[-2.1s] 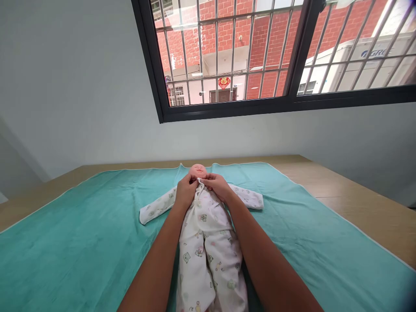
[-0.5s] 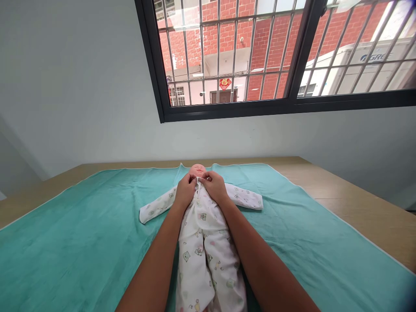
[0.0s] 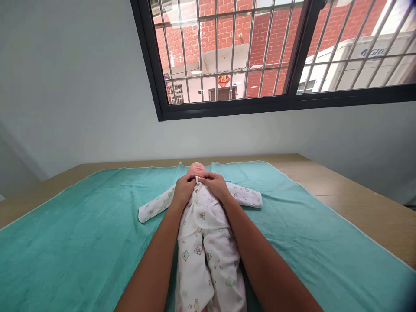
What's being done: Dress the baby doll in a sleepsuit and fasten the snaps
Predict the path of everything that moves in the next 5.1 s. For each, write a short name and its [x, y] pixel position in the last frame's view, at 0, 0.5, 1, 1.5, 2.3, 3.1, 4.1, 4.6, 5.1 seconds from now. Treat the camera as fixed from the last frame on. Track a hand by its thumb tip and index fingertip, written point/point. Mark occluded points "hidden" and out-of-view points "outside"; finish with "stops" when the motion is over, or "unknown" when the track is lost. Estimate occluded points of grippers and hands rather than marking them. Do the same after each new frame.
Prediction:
left hand: [197, 180]/[201, 177] [195, 177]/[199, 176] [198, 178]/[199, 179] [195, 180]/[199, 179] [197, 179]/[198, 177] [196, 179]/[198, 177] [196, 179]/[198, 178] [193, 178]/[192, 173] [199, 197]/[202, 194]
right hand: [199, 179]/[200, 180] [199, 178]/[200, 180] [199, 178]/[201, 179] [201, 177]/[201, 179] [200, 179]/[198, 177] [200, 178]/[198, 177] [201, 177]/[202, 179] [197, 178]/[199, 186] [208, 239]/[200, 211]

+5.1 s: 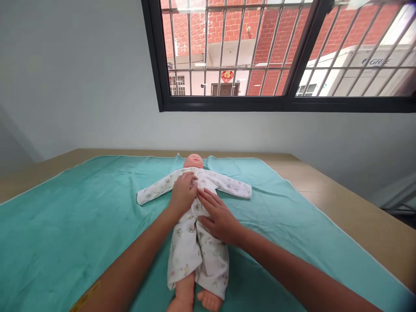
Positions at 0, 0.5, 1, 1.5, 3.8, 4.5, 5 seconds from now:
white printed baby top: [202, 184] [197, 184] [195, 190] [199, 187] [198, 193] stops
left hand: [195, 183]/[199, 181] [174, 221]/[176, 214] [172, 220]/[174, 220] [188, 225]/[179, 226] unknown
right hand: [201, 218]/[195, 195] [218, 211]/[218, 214] [213, 214]/[209, 209] [221, 205]/[218, 211] [246, 198]/[246, 188] stops

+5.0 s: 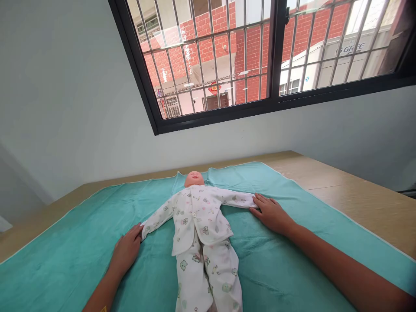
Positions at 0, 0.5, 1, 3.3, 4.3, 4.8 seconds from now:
right hand: [251, 208]/[250, 199] [251, 208]/[250, 199] [251, 208]/[250, 199] [253, 210]/[251, 201] [255, 210]/[252, 199] [258, 198]/[253, 193]

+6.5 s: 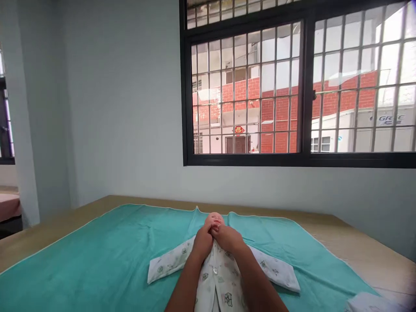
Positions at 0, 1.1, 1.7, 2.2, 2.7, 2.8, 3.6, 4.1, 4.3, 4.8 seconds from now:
white printed baby top: [218, 269] [220, 282] [222, 278] [225, 285] [239, 254] [241, 257] [230, 274] [254, 271] [253, 277] [255, 272]
left hand: [213, 237]/[222, 228] [221, 234]/[218, 239] [199, 240]/[203, 239] [210, 261]/[212, 262] [212, 272]/[215, 272] [212, 270]/[214, 275] [209, 266]/[217, 272] [215, 277]/[217, 270] [194, 274]/[198, 260] [173, 265]/[177, 250]
right hand: [214, 231]/[216, 236] [225, 237]/[226, 242] [244, 246]/[240, 242] [211, 280]/[220, 268] [219, 284]/[213, 276] [217, 285]/[214, 277] [233, 258]/[234, 260] [271, 250]/[270, 252] [276, 265]/[278, 271] [291, 265]/[286, 257]

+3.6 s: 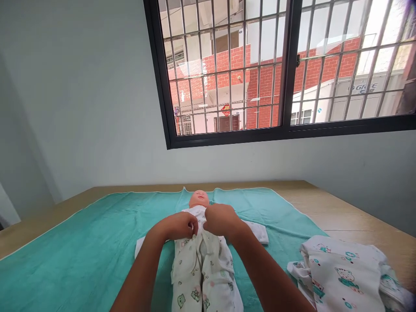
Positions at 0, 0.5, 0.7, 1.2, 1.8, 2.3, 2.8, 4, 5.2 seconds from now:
baby doll: [202, 247] [202, 247] [202, 247] [202, 247] [202, 247] [197, 247] [211, 240] [205, 241] [190, 253]
white printed baby top: [205, 237] [228, 232] [229, 237] [231, 232] [166, 246] [166, 248] [168, 242] [241, 235] [232, 238]
left hand: [187, 234]/[194, 238] [192, 242]/[196, 237] [175, 242]/[180, 231] [157, 238]/[161, 225] [158, 236]/[154, 230] [157, 236]/[155, 233] [147, 238]/[149, 241] [150, 230]/[153, 227] [202, 212]/[204, 211]
right hand: [209, 225]/[210, 226] [244, 214]/[244, 216] [249, 225]/[251, 229] [262, 223]/[259, 217] [174, 227]/[173, 222] [170, 234]/[170, 228] [184, 214]/[192, 206] [249, 215]/[248, 220] [260, 210]/[258, 219]

